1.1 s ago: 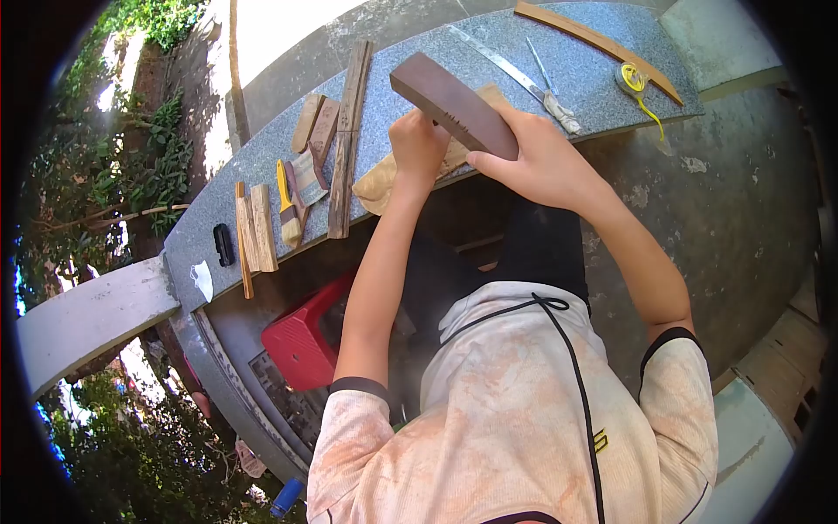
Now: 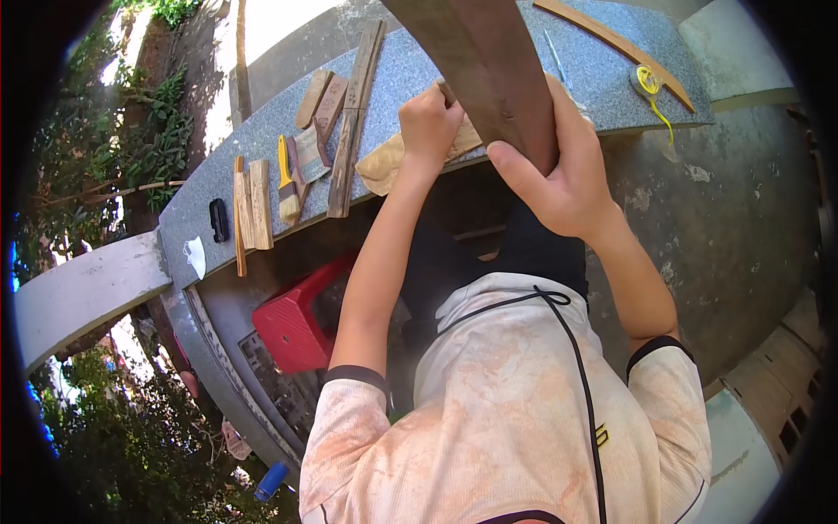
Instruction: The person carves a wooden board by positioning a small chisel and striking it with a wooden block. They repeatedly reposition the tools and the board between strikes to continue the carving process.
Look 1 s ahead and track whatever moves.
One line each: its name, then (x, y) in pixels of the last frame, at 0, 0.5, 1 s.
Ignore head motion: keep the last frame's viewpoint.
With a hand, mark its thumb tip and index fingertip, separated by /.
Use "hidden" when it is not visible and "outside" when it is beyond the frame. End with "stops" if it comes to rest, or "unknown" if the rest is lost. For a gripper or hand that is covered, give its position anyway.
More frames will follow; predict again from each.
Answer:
dark brown wooden block: (487, 65) (462, 86) (462, 93)
right hand: (492, 151)/(498, 78) (482, 149)/(488, 101) (479, 141)/(485, 92)

